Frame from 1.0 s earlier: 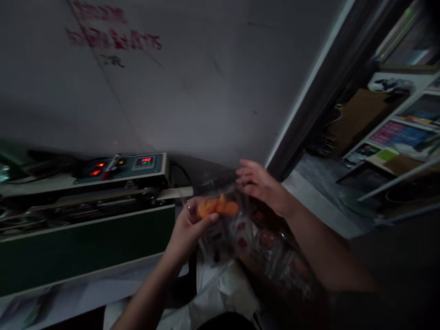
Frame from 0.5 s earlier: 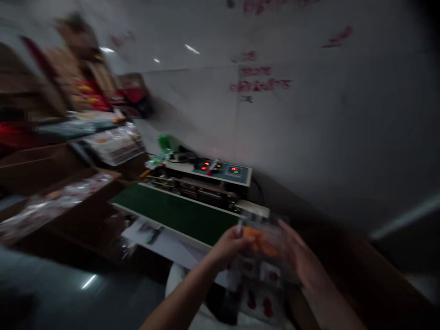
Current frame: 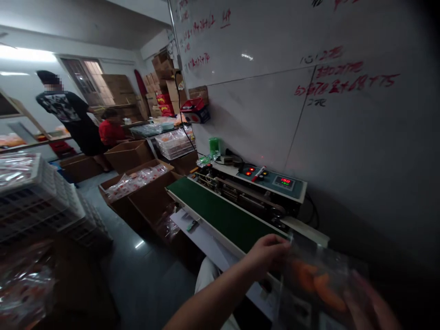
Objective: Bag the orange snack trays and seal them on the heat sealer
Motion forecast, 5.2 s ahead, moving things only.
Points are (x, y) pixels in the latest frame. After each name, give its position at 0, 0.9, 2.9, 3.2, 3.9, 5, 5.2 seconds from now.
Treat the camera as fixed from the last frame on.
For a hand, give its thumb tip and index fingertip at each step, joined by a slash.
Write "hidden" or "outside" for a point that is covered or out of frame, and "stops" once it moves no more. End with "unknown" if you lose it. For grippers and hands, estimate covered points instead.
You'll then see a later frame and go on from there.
bagged orange snack tray: (315, 303) (311, 264) hidden hidden (207, 189) hidden hidden
bagged orange snack tray: hidden hidden outside outside (295, 281) (292, 266) (288, 261)
left hand: (293, 246)/(287, 246) (287, 220)/(280, 220) unknown
right hand: (341, 289)/(349, 269) (321, 248)/(330, 238) outside outside (374, 241)/(359, 237) (322, 253)/(333, 242) (317, 248)/(327, 236)

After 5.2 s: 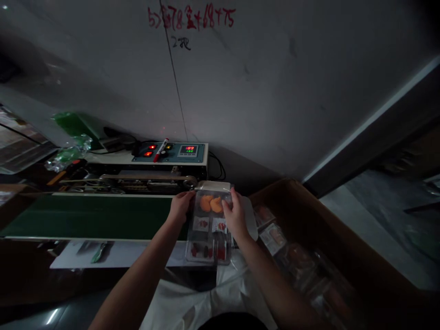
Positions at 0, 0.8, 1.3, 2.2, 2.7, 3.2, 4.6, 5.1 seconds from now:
bagged orange snack tray: (210, 225) (170, 211) (170, 211) (170, 211) (170, 211) hidden hidden hidden
bagged orange snack tray: (327, 297) (327, 297) (326, 294) (287, 260) (218, 258) (223, 243) outside outside
bagged orange snack tray: hidden hidden hidden hidden hidden (337, 300) (337, 300) (334, 291)
right hand: (225, 201)/(229, 188) (297, 233)/(297, 224) (349, 271)/(344, 264) (303, 251)/(300, 237) (250, 190)/(243, 193) (234, 206)/(234, 191) (262, 213)/(263, 206) (348, 264)/(341, 263)

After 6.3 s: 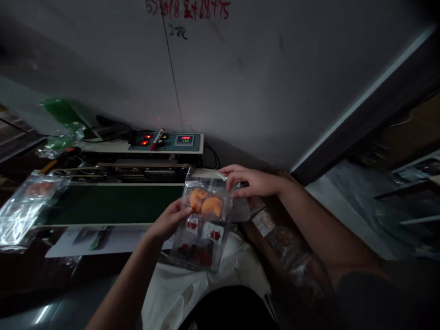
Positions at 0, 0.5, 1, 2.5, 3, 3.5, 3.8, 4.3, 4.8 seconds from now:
bagged orange snack tray: (203, 226) (199, 212) (214, 220) (192, 211) (165, 199) stops
bagged orange snack tray: (283, 244) (283, 244) (283, 244) (283, 244) (284, 240) (320, 211) (280, 219) (221, 224) (212, 212)
left hand: (194, 210)/(199, 202) (192, 204)/(193, 200) (194, 188)/(189, 191) (182, 180)/(177, 184) unknown
right hand: (232, 199)/(231, 192) (239, 174)/(233, 171) (221, 191)/(226, 175) (204, 183)/(206, 174) (296, 211)/(297, 209) (330, 211)/(328, 216) (381, 186)/(336, 186) (289, 159)/(282, 158) (225, 186)/(224, 177)

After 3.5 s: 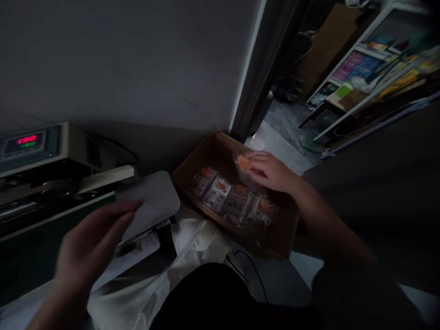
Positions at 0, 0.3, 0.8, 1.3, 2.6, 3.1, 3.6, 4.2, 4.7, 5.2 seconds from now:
bagged orange snack tray: (246, 169) (133, 272) (87, 277) (97, 246) (44, 261) (44, 261) (44, 261) (44, 261) (44, 261) hidden
bagged orange snack tray: (237, 204) (237, 204) (237, 204) (237, 204) (237, 204) (239, 196) (242, 185) (114, 216) (115, 229) (128, 240)

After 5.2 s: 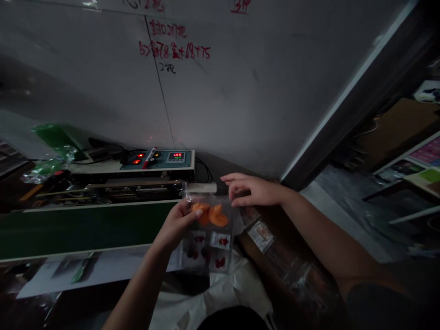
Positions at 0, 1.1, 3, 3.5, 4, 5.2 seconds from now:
bagged orange snack tray: (208, 235) (206, 227) (163, 228) (123, 223) stops
bagged orange snack tray: hidden (280, 254) (280, 254) (280, 254) (282, 221) (212, 227)
left hand: (202, 213)/(201, 204) (190, 200)/(188, 205) unknown
right hand: (232, 204)/(234, 201) (220, 201)/(218, 192) (187, 201)/(190, 193) unknown

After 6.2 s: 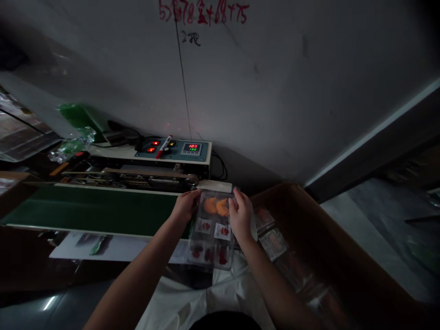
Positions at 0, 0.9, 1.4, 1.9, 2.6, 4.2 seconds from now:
bagged orange snack tray: (212, 229) (114, 201) (114, 201) (114, 201) (114, 201) hidden
bagged orange snack tray: (263, 220) hidden hidden (308, 205) (220, 233) (172, 216)
right hand: (232, 199)/(233, 189) (265, 202)/(265, 197) unknown

